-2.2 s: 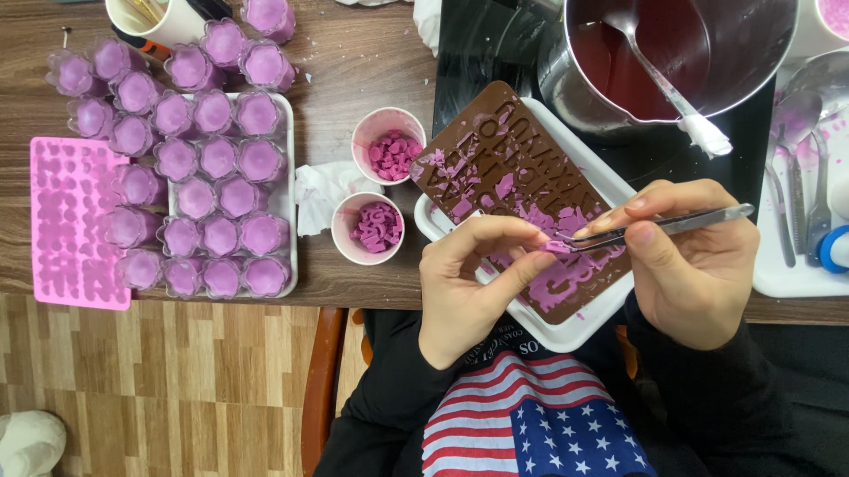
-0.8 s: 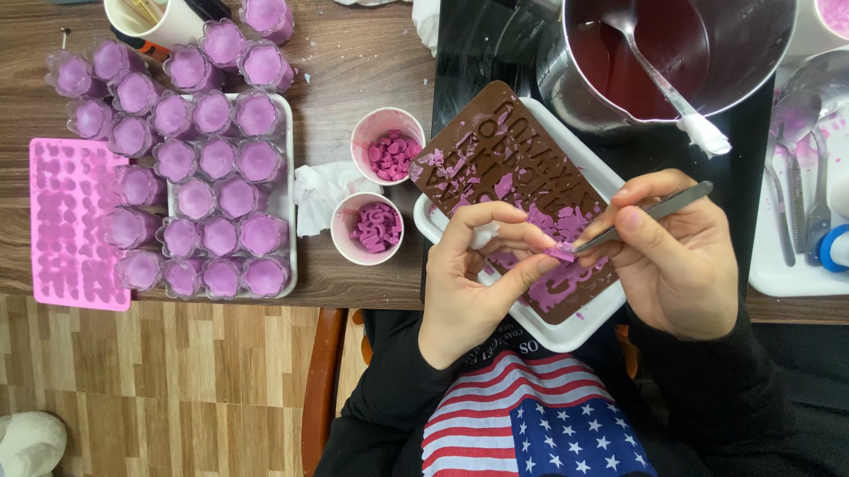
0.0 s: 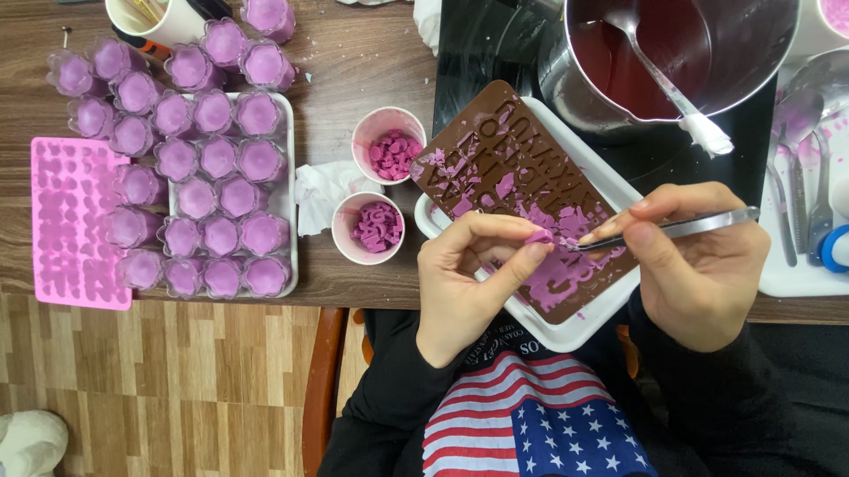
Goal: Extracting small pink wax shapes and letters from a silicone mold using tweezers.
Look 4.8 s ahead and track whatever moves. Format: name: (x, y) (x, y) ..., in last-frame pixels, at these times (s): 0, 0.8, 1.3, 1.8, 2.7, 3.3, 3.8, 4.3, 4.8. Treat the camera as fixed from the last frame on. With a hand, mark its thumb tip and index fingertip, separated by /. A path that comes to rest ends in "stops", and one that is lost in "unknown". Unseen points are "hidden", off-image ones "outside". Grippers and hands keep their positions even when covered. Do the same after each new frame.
metal tweezers: (663, 231) (663, 236) (664, 261) stops
small pink wax letter: (540, 238) (557, 245) (552, 246) (554, 252) (551, 253) (559, 257) (557, 261) (559, 269) (560, 270)
left hand: (538, 253)/(528, 235) (553, 264)/(540, 245) (546, 267)/(515, 208) (549, 269)/(502, 206) (546, 269)/(499, 220) (553, 271)/(507, 218) (554, 275)/(505, 235) stops
right hand: (637, 223)/(641, 215) (633, 225)/(642, 217) (622, 247)/(637, 230) (625, 257)/(633, 242) (623, 256)/(634, 239) (622, 256)/(632, 246) (619, 264)/(632, 247) (629, 267)/(633, 261) (629, 266)/(634, 263)

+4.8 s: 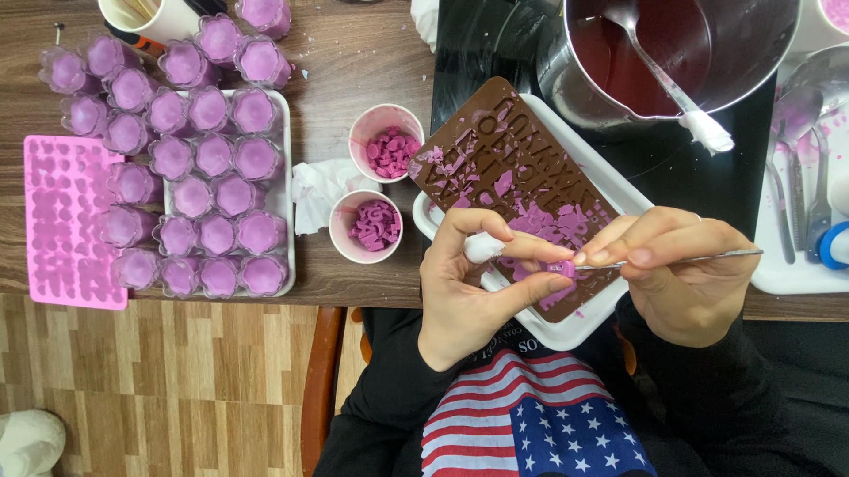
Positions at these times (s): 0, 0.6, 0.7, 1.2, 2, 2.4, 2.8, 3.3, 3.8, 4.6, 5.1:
metal tweezers: (666, 261) (658, 238) (661, 242) (656, 281) (668, 276) (668, 277) (669, 278) (667, 280) (664, 275) (661, 279) (664, 257)
left hand: (556, 280)/(510, 236) (559, 278)/(517, 235) (562, 278)/(517, 232) (550, 273)/(491, 221) (559, 282)/(500, 226) (559, 284)/(497, 227) (560, 287)/(499, 232) (555, 280)/(492, 222) (555, 279)/(493, 220) (554, 278)/(491, 218) (561, 283)/(501, 223)
right hand: (632, 265)/(637, 263) (643, 247)/(640, 238) (643, 248)/(641, 239) (626, 280)/(632, 259) (633, 276)/(641, 266) (633, 277)/(638, 263) (632, 278)/(638, 269) (628, 276)/(634, 263) (625, 270)/(631, 261) (617, 266)/(626, 261) (646, 264)/(645, 258)

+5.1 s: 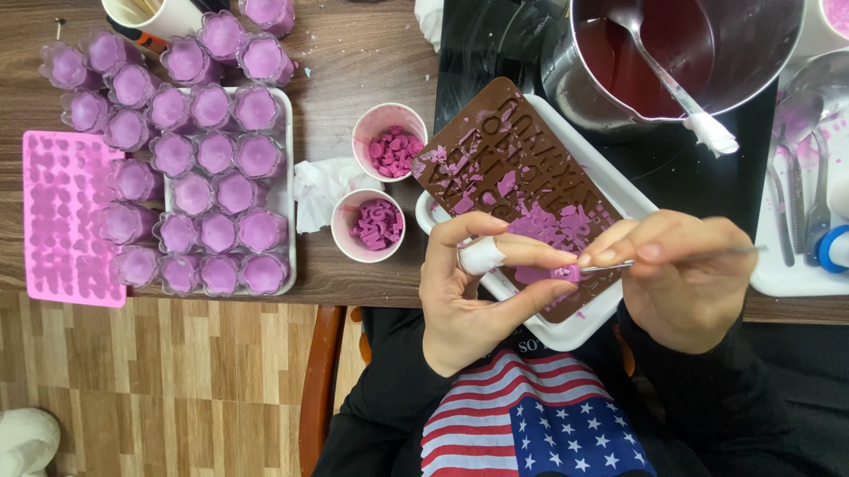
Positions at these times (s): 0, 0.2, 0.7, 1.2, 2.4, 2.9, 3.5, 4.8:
metal tweezers: (667, 258) (668, 290) (666, 261) (669, 262) (675, 281) (676, 270) (680, 261) (666, 247)
small pink wax letter: (566, 273) (561, 269) (563, 277) (558, 273) (563, 268) (564, 267) (558, 265) (552, 237)
left hand: (563, 284)/(505, 223) (558, 284)/(496, 223) (560, 288)/(502, 222) (557, 287)/(492, 225) (562, 280)/(498, 230) (563, 281)/(500, 228) (559, 283)/(495, 225) (545, 249)/(514, 212)
right hand: (649, 265)/(648, 259) (630, 285)/(637, 269) (643, 271)/(640, 267) (642, 268)/(640, 250) (630, 276)/(638, 254) (632, 268)/(643, 245) (646, 261)/(650, 236) (625, 240)/(632, 219)

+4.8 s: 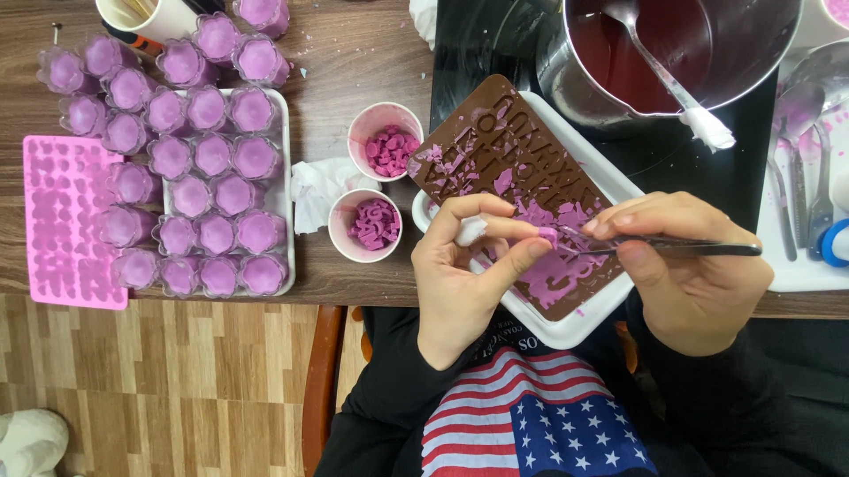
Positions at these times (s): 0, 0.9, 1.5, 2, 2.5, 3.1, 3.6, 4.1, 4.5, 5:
metal tweezers: (661, 245) (669, 234) (648, 228) (627, 226) (640, 230) (596, 239) (585, 243) (597, 239) (593, 234) (603, 241)
small pink wax letter: (547, 236) (552, 243) (549, 239) (539, 238) (520, 246) (477, 249) (478, 261) (500, 249) (511, 246) (513, 246)
left hand: (540, 248)/(509, 211) (555, 263)/(556, 223) (549, 254)/(549, 217) (537, 249)/(546, 216) (524, 267)/(523, 220) (487, 265)/(481, 224) (486, 280)/(476, 240) (501, 262)/(500, 230) (505, 256)/(511, 230) (512, 255)/(512, 225)
right hand: (619, 238)/(626, 217) (638, 227)/(646, 203) (609, 224)/(616, 199) (582, 225)/(586, 200) (604, 225)/(613, 208) (561, 239)/(554, 220) (555, 245)/(549, 226) (565, 236)/(573, 216) (555, 230)/(562, 208) (569, 231)/(576, 210)

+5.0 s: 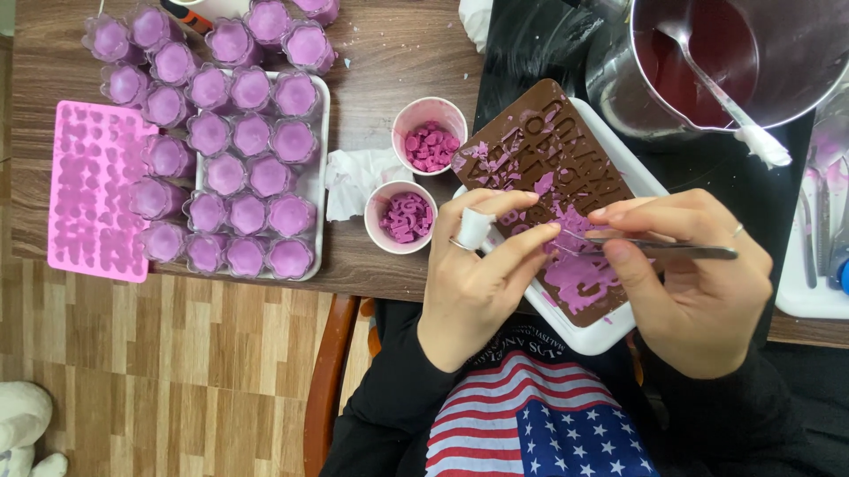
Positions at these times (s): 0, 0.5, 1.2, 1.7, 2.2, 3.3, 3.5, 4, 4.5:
metal tweezers: (645, 248) (658, 261) (663, 261) (662, 259) (672, 256) (569, 278) (559, 274) (567, 266) (591, 254)
small pink wax letter: (549, 246) (553, 248) (556, 252) (557, 251) (557, 249) (450, 252) (413, 231) hidden hidden
left hand: (546, 256)/(552, 225) (557, 269)/(555, 229) (559, 274)/(557, 230) (559, 273)/(557, 232) (563, 271)/(557, 232) (461, 267)/(440, 232) (419, 242)/(401, 219) (450, 262)/(434, 239) (512, 327)/(517, 305)
right hand: (609, 235)/(621, 215) (614, 255)/(637, 229) (614, 251)/(642, 225) (616, 247)/(639, 225) (634, 240)/(654, 223) (530, 272)/(541, 259) (524, 268)/(532, 255) (528, 257)/(533, 243) (559, 244)/(564, 234)

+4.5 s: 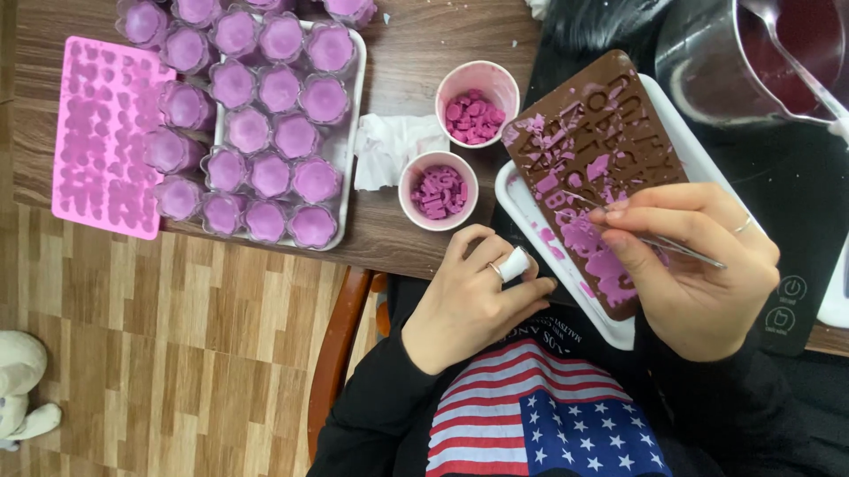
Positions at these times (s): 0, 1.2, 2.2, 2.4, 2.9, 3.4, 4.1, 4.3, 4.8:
metal tweezers: (645, 235) (646, 228) (725, 216) (726, 222) (704, 228) (707, 228) (667, 238) hidden hidden
brown silicone alphabet mold: (609, 183) (609, 183) (609, 183) (609, 183) (609, 183) (624, 189) (632, 197) (629, 198) (620, 200)
pink wax letter with ragged edges: (557, 200) (557, 200) (557, 200) (557, 200) (557, 200) (576, 204) (604, 210) stops
left hand: (541, 308)/(549, 285) (436, 194)/(435, 178) (492, 210)/(483, 178) (529, 213)/(512, 166) (546, 210)/(523, 154) (560, 208)/(507, 140) (577, 224)/(540, 166) (575, 225)/(534, 169) (575, 231)/(530, 185)
right hand: (608, 224)/(619, 212) (611, 218)/(617, 209) (695, 206)/(703, 194) (698, 215)/(699, 204) (677, 224)/(676, 207) (676, 225)/(675, 209) (628, 229)/(623, 206) (602, 237)/(616, 205) (593, 241)/(610, 206)

